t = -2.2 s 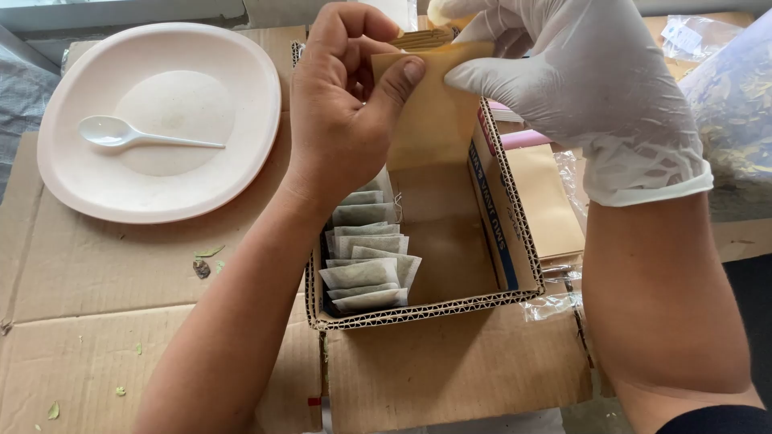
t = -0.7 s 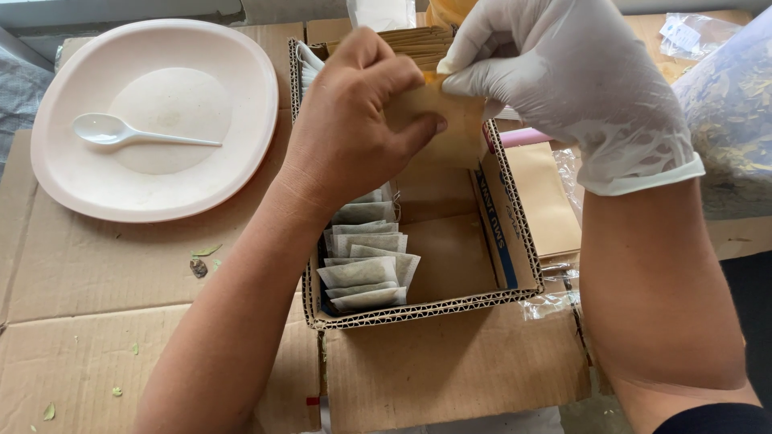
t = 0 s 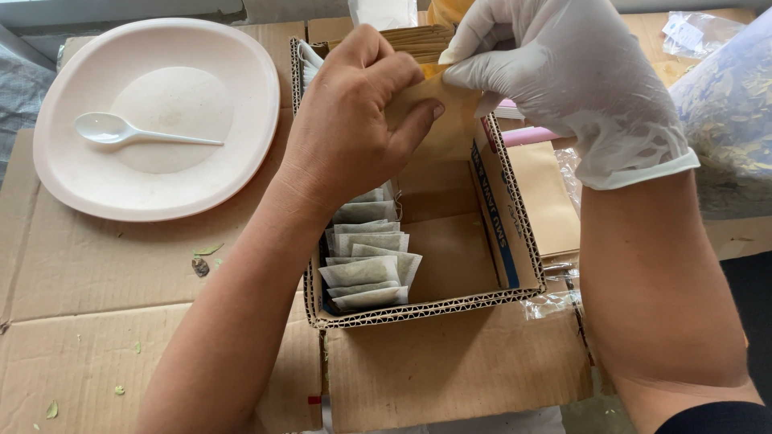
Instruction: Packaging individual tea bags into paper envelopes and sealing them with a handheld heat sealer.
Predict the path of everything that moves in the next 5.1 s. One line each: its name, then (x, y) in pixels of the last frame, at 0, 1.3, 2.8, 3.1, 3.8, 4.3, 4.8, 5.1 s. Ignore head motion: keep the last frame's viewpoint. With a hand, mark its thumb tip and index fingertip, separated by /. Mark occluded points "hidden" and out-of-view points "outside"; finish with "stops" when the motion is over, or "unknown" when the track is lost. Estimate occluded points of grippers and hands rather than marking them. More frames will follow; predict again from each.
brown paper envelope: (439, 118) (437, 124) (436, 118) (449, 130) (452, 155) (467, 137) (462, 132) (459, 130)
pink handheld heat sealer: (521, 128) (521, 128) (521, 128) (521, 128) hidden hidden (518, 136) (554, 94)
left hand: (437, 107)/(410, 99) (430, 115)/(399, 105) (427, 79)/(415, 91) (437, 90)/(426, 105) (448, 109)/(447, 119) (449, 108)/(464, 106) (446, 107)/(467, 93) (446, 107)/(465, 91)
right hand: (451, 73)/(450, 66) (448, 89)/(434, 55) (481, 78)/(474, 81) (491, 85)/(460, 39) (519, 139)/(507, 137) (509, 148)/(503, 139) (510, 147)/(495, 133) (500, 64)/(517, 92)

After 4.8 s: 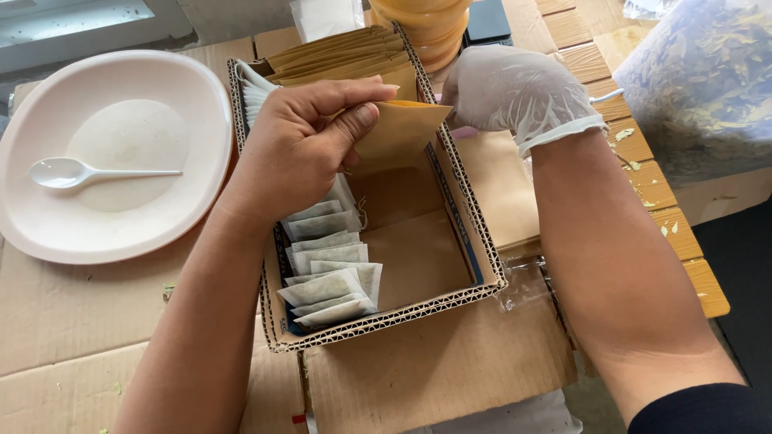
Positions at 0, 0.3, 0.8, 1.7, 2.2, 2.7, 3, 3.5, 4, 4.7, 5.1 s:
brown paper envelope: (397, 134) (394, 133) (393, 133) (384, 132) (375, 119) (365, 103) (367, 106) (369, 107) (367, 116) (374, 117) (376, 124)
pink handheld heat sealer: (464, 128) (487, 83) (511, 75) (362, 53) (378, 36) (399, 33) (393, 44) (383, 55) (369, 69) (377, 71) (373, 76)
left hand: (375, 111)/(396, 94) (376, 111)/(394, 92) (373, 109)/(393, 94) (354, 78)/(385, 72) (340, 71)/(361, 64) (323, 57)/(337, 46) (340, 90)/(337, 76) (341, 86)/(309, 56) (347, 101)/(314, 58) (344, 103)/(329, 74) (349, 113)/(338, 75)
right hand: (467, 137)/(452, 124) (441, 56)/(463, 81) (459, 32)/(535, 59) (357, 80)/(366, 19) (394, 40)/(454, 26) (427, 78)/(496, 33) (418, 78)/(476, 36) (406, 93)/(418, 26) (403, 95)/(383, 37) (404, 92)/(392, 42) (404, 91)/(385, 46)

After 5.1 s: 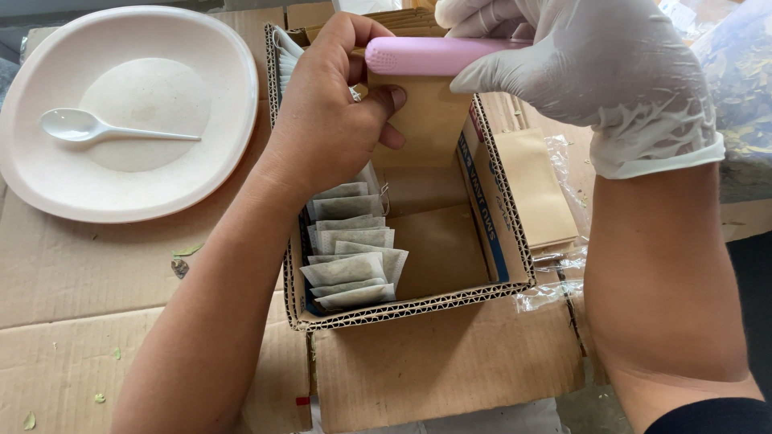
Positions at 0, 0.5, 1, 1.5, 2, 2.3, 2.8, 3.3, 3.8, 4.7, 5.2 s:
left hand: (398, 96)/(393, 55) (393, 104)/(393, 61) (412, 79)/(410, 65) (407, 56)/(407, 70) (403, 56)/(402, 73) (399, 55)/(396, 66) (402, 54)/(401, 69) (402, 56)/(400, 74) stops
right hand: (460, 79)/(447, 30) (461, 83)/(443, 21) (458, 73)/(439, 24) (449, 82)/(421, 36) (429, 76)/(422, 33) (429, 71)/(421, 28) (416, 74)/(413, 38) (439, 79)/(415, 34) (425, 76)/(414, 40) (432, 79)/(418, 34) (433, 78)/(416, 39)

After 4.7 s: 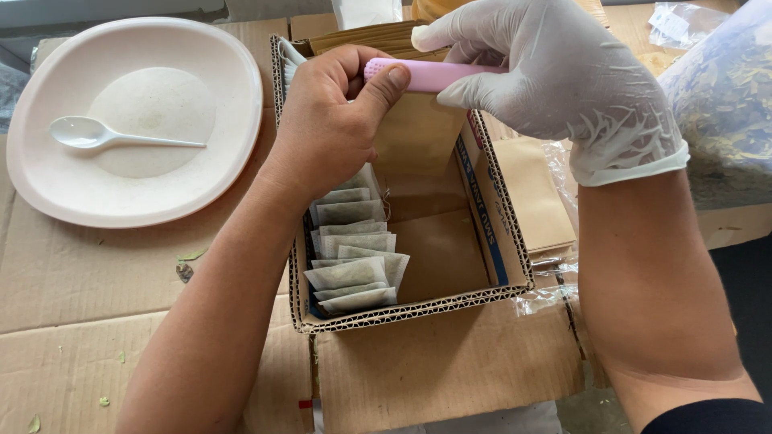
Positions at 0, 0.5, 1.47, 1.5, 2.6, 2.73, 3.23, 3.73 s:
brown paper envelope: (419, 123) (419, 124) (419, 124) (419, 124) (419, 123) (420, 121) (422, 125) (438, 114)
pink handheld heat sealer: (440, 76) (441, 77) (442, 76) (442, 76) (443, 77) (444, 73) (500, 26) (536, 74)
left hand: (406, 68)/(407, 82) (406, 68)/(406, 85) (406, 68)/(405, 86) (406, 67)/(405, 86) (407, 69)/(406, 86) (407, 64)/(407, 79) (415, 108)/(388, 53) (427, 111)/(412, 105)
right hand: (433, 89)/(420, 46) (434, 88)/(418, 50) (416, 82)/(421, 71) (416, 81)/(420, 70) (426, 85)/(424, 70) (446, 91)/(452, 90) (515, 67)/(523, 39) (543, 107)/(516, 72)

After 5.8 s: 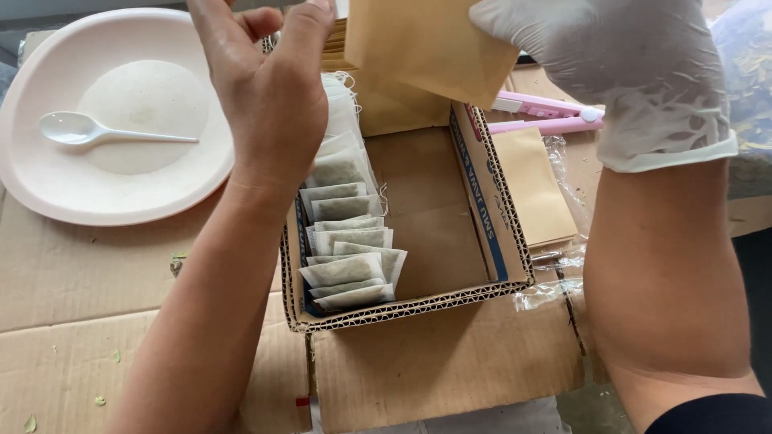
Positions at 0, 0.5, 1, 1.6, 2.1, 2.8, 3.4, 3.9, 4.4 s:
brown paper envelope: (428, 43) (413, 67) (386, 65) (390, 82) (394, 93) (396, 103) stops
left hand: (313, 5)/(273, 0) (361, 62)/(356, 7) (351, 61)/(340, 28) (359, 72)/(359, 39) (356, 83)/(370, 67) (364, 88)/(358, 83) (364, 88)/(361, 86) (368, 88)/(367, 57) (369, 91)/(377, 76)
right hand: (546, 3)/(517, 24) (459, 46)/(421, 9) (405, 43)/(380, 7) (412, 70)/(404, 41) (426, 77)/(405, 46) (438, 81)/(427, 71) (455, 92)/(438, 52) (453, 72)/(417, 33) (473, 95)/(451, 74)

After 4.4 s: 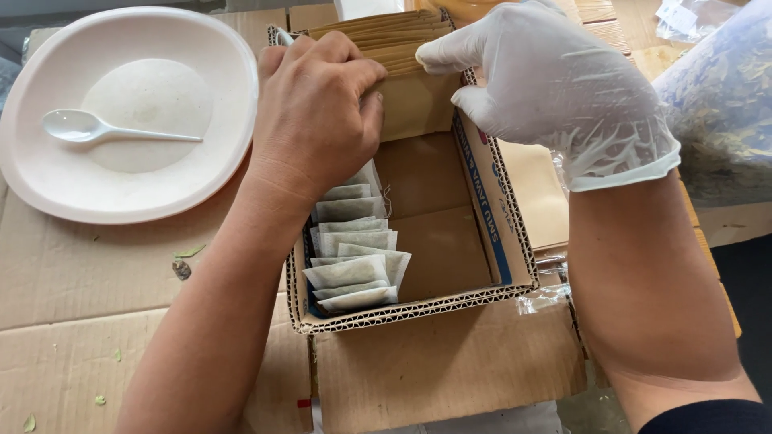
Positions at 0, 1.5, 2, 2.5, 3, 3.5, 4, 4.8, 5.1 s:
left hand: (376, 92)/(384, 77) (370, 99)/(357, 91) (367, 96)/(353, 87) (376, 94)/(355, 76) (383, 103)/(376, 96) (385, 95)/(375, 61) (303, 100)/(315, 76) (318, 133)/(330, 109) (313, 143)/(328, 126)
right hand: (481, 98)/(460, 76) (445, 91)/(406, 58) (442, 58)/(399, 31) (444, 65)/(408, 22) (463, 86)/(428, 27) (439, 83)/(422, 32) (425, 96)/(389, 45) (393, 145)/(349, 118) (390, 153)/(349, 131)

